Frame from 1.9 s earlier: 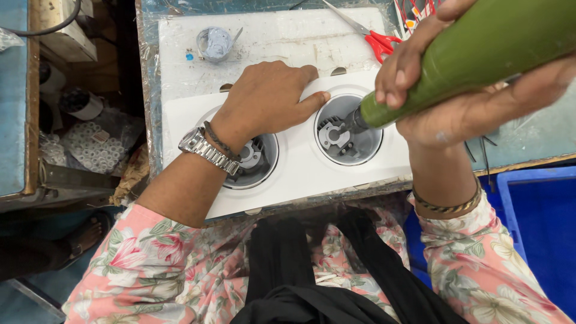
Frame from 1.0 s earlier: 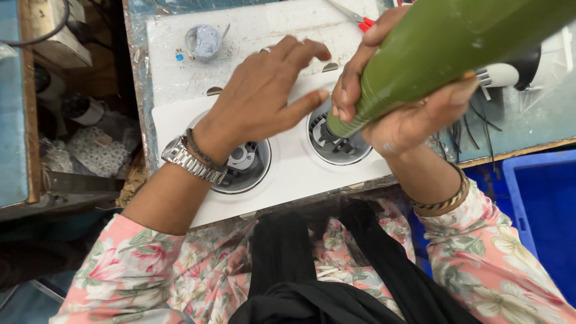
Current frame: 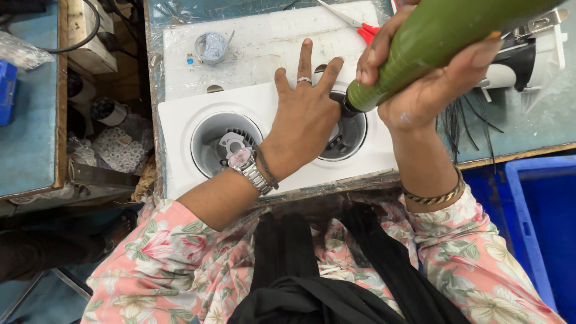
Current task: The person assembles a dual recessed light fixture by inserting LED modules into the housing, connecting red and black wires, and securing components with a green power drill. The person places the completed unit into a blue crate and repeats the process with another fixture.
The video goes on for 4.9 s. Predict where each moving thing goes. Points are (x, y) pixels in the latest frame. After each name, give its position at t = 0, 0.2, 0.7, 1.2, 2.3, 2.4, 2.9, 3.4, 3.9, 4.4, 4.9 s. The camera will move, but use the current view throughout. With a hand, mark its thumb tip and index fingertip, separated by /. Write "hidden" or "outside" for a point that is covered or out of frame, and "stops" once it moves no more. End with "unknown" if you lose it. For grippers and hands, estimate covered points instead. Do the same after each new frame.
green power drill: (430, 43) (433, 45) (443, 50) (448, 45) (433, 80) (432, 81) (436, 88) (454, 92) (431, 95) (436, 97) (426, 101)
left hand: (323, 117)/(321, 122) (319, 118)/(321, 122) (319, 121)/(321, 119) (319, 130)/(319, 126) (320, 119)/(320, 119) stops
right hand: (491, 57)/(400, 25) (489, 67)/(405, 20) (480, 83)/(405, 29) (503, 74)/(416, 23) (516, 110)/(421, 37) (521, 113)/(425, 39) (514, 105)/(427, 49) (495, 70)/(439, 103) (461, 80)/(403, 119) (546, 119)/(426, 59) (533, 131)/(417, 61)

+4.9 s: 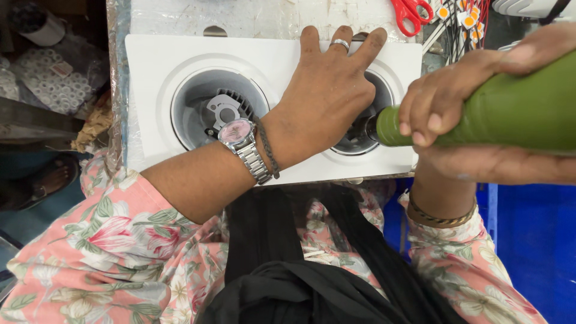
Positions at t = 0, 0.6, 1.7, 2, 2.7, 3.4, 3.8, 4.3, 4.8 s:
green power drill: (495, 110) (525, 60) (532, 74) (538, 85) (544, 96) (526, 74) (516, 94) (526, 102) (542, 105)
left hand: (347, 100)/(343, 97) (339, 110)/(342, 113) (349, 110)/(343, 119) (344, 111)/(340, 118) (347, 109)/(340, 117) (345, 107)/(343, 115) (344, 107)/(341, 115) (347, 109)/(342, 118) (349, 110)/(341, 120)
right hand: outside/(508, 60) outside/(482, 45) outside/(492, 29) outside/(501, 38) outside/(490, 47) outside/(488, 35) outside/(514, 45) outside/(514, 57) outside/(481, 66)

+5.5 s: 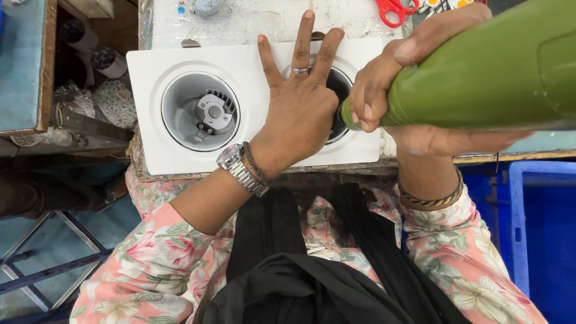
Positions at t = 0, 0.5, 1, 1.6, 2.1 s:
green power drill: (468, 85) (462, 94) (452, 97) (445, 77) (428, 73)
left hand: (328, 107)/(321, 118) (327, 105)/(321, 112) (331, 105)/(323, 110) (318, 108)/(314, 114) (318, 101)/(316, 105)
right hand: (545, 137)/(409, 57) (517, 154)/(401, 65) (497, 162)/(388, 63) outside/(436, 16) (548, 132)/(416, 20)

